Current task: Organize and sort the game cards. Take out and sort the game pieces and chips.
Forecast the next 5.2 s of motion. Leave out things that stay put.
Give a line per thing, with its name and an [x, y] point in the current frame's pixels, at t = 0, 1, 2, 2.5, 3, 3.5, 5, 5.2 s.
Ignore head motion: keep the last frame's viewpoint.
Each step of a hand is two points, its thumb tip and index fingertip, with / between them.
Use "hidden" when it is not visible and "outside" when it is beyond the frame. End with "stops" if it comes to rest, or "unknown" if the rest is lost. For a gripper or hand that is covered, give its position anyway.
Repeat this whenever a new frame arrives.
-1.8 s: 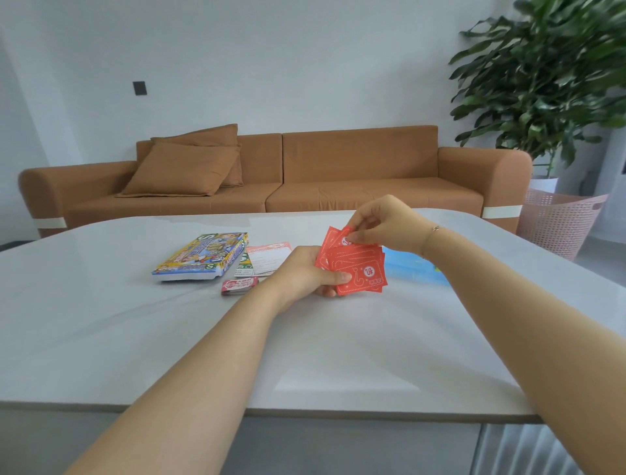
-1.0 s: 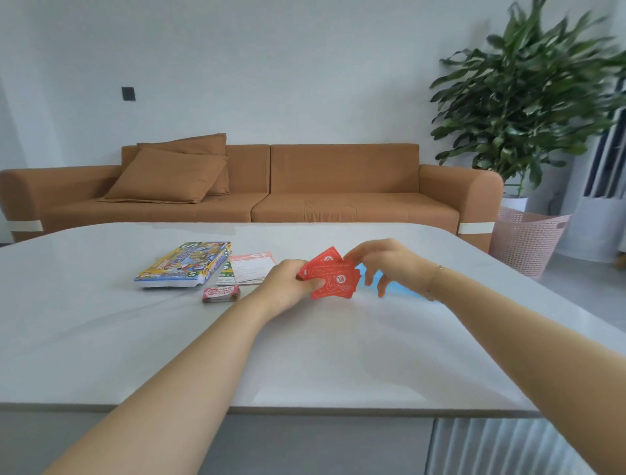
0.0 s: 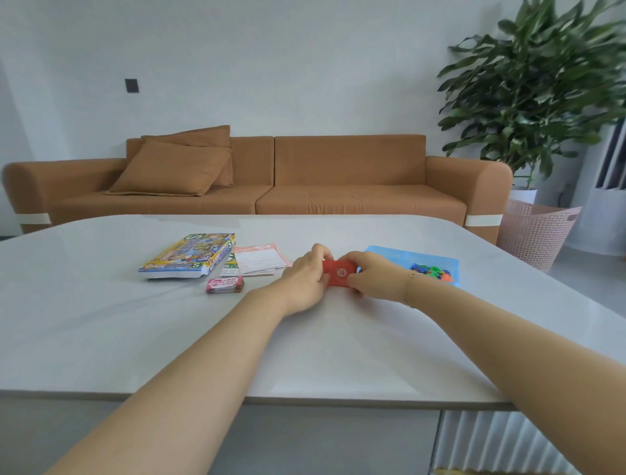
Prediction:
stack of red game cards: [338, 272] [247, 287] [205, 306] stops
blue plastic tray: [413, 266] [413, 266] [413, 266] [408, 269] [374, 284] [380, 284] [369, 283] [369, 283]
green pawn figure: hidden hidden hidden hidden [380, 289] [394, 252] hidden hidden
red pawn figure: hidden hidden hidden hidden [364, 290] [364, 290] [354, 285] [352, 274]
blue pawn figure: hidden hidden hidden hidden hidden [384, 282] [376, 286] [368, 282]
pile of colorful chips: [430, 272] [430, 272] [430, 273] [430, 273] [386, 289] stops
left hand: [324, 271]/[328, 261] [234, 284]/[242, 277] [300, 275]/[312, 279] [356, 280]/[383, 265] [340, 260]/[355, 269] [362, 282]/[356, 286] [350, 278]/[345, 278] [345, 269]/[343, 269]
right hand: [347, 275]/[339, 271] [265, 285]/[267, 278] [376, 250]/[376, 255] [429, 265]/[428, 271] [386, 284]/[379, 284] [406, 257]/[403, 259] [385, 282]/[372, 278] [369, 285]/[362, 278]

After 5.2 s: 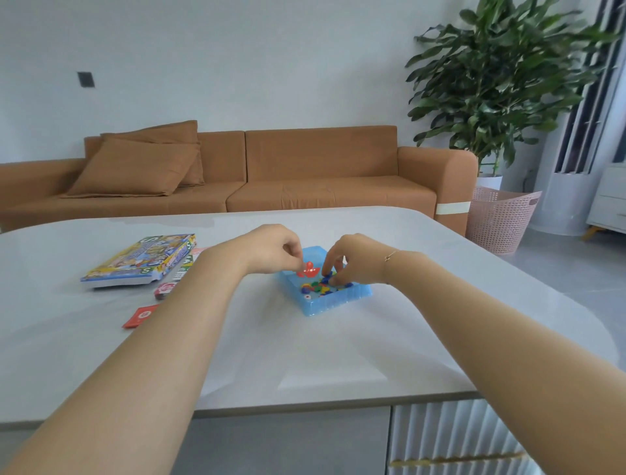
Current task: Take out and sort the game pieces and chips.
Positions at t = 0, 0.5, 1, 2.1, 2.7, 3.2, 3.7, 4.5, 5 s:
red pawn figure: [308, 270] [309, 250] [394, 252] [414, 266] stops
blue pawn figure: [328, 277] [344, 247] [437, 267] [426, 262] stops
orange pawn figure: hidden hidden hidden [331, 288] [351, 266] [368, 247] [436, 263] [434, 269] [434, 269]
left hand: [302, 266]/[300, 265] [310, 248]/[317, 247] [398, 267]/[393, 258] [322, 281]/[336, 281] [328, 291]/[335, 292] [362, 252]/[367, 249] [331, 269]/[339, 266] [322, 255]/[325, 259] [320, 287]/[309, 284]
right hand: [329, 280]/[322, 274] [344, 240]/[346, 247] [447, 266]/[441, 265] [390, 238]/[382, 236] [364, 290]/[357, 287] [365, 238]/[367, 254] [436, 253]/[446, 261] [396, 251]/[388, 258] [379, 264]/[382, 267]

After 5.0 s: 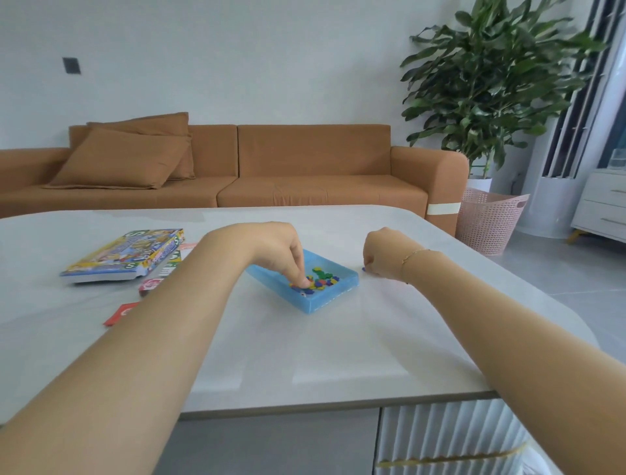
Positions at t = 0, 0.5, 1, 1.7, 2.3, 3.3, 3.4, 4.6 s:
blue plastic tray: [308, 279] [308, 279] [308, 279] [308, 279] [311, 275] [303, 220] [303, 221] [155, 238]
small blue chip: [364, 268] [350, 251] hidden hidden hidden hidden hidden hidden
pile of colorful chips: [319, 281] [319, 281] [319, 281] [319, 280] [320, 279] [296, 263] [296, 266] [289, 268]
left hand: [311, 286]/[300, 282] [307, 271]/[298, 269] [326, 253]/[331, 248] [372, 241]/[384, 238] [277, 263]/[256, 273] [270, 248]/[276, 233] [271, 250]/[276, 236] [116, 242]/[127, 241]
right hand: [370, 263]/[373, 266] [348, 251]/[355, 252] [368, 220]/[365, 224] [438, 220]/[421, 210] [342, 262]/[349, 266] [326, 244]/[330, 234] [327, 245]/[329, 236] [201, 238]/[190, 242]

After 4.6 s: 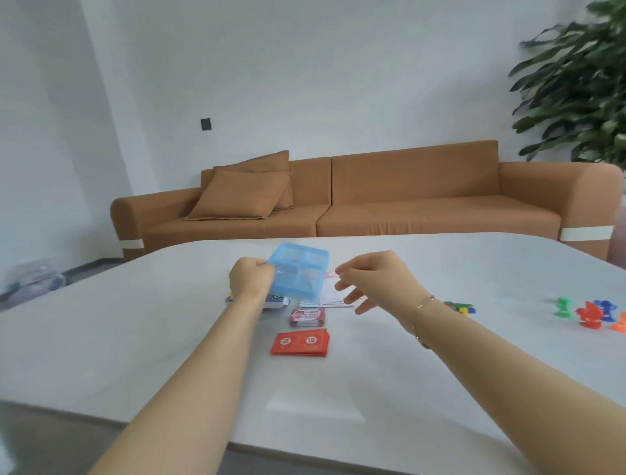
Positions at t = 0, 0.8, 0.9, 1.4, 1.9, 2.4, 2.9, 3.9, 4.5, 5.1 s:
blue plastic tray: [296, 271] [268, 275] stops
pile of colorful chips: [460, 308] [460, 308] [460, 308] [460, 308] [457, 314] [456, 313] [458, 313] [458, 319] [456, 318] [449, 317]
left hand: [269, 274]/[275, 273] [359, 268]/[371, 268] [377, 287]/[389, 284] [412, 323]/[413, 323] [386, 309]/[423, 308] [391, 313]/[425, 314] [400, 313]/[439, 317] [406, 308]/[438, 306] [407, 308]/[442, 306] [408, 299]/[436, 297]
right hand: [349, 275]/[338, 279] [443, 283]/[449, 285] [464, 288]/[467, 292] [481, 331]/[491, 332] [492, 313]/[475, 319] [492, 317]/[469, 321] [497, 304]/[474, 315] [503, 302]/[464, 314] [503, 300]/[461, 307] [483, 305]/[449, 301]

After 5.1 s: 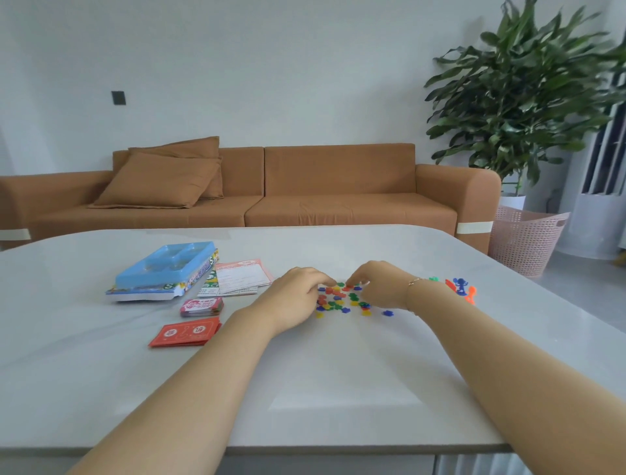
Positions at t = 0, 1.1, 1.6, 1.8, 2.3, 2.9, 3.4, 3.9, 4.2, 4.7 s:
pile of colorful chips: [342, 299] [346, 300] [376, 307] [388, 310] [414, 318] [447, 330] [461, 331] [481, 340] [476, 334] [452, 328]
left hand: [306, 284]/[332, 281] [310, 277]/[323, 272] [373, 297]/[368, 314] [384, 303]/[383, 322] [475, 327]/[469, 345] [363, 284]/[364, 281] [441, 311]/[424, 298] [456, 283]/[465, 303] [426, 281]/[444, 286] [303, 264]/[310, 256]
right hand: [370, 286]/[345, 284] [384, 276]/[355, 284] [452, 248]/[416, 255] [465, 257]/[432, 265] [519, 249]/[486, 252] [483, 271]/[458, 275] [497, 262]/[469, 262] [515, 244]/[487, 243] [502, 234]/[475, 229] [385, 265]/[364, 268]

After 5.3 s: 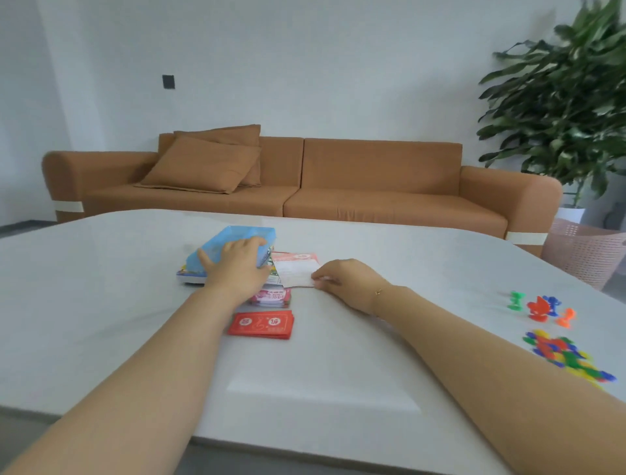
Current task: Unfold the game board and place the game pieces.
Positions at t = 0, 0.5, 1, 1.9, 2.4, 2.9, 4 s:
white paper sheet with pink border: [296, 269] [317, 254] [236, 221] [231, 236] stops
colorful folded game board: [274, 274] [274, 274] [274, 274] [292, 269] [339, 248] [378, 271] [397, 272]
left hand: [262, 261]/[262, 239] [241, 243]/[241, 228] [171, 258]/[177, 242] [209, 244]/[231, 229] [307, 237]/[316, 215] [383, 234]/[360, 254] [374, 238]/[374, 248]
right hand: [319, 280]/[314, 276] [349, 263]/[345, 268] [268, 216]/[267, 222] [304, 281]/[311, 283] [397, 225]/[387, 233] [456, 198]/[451, 201] [418, 244]/[414, 262]

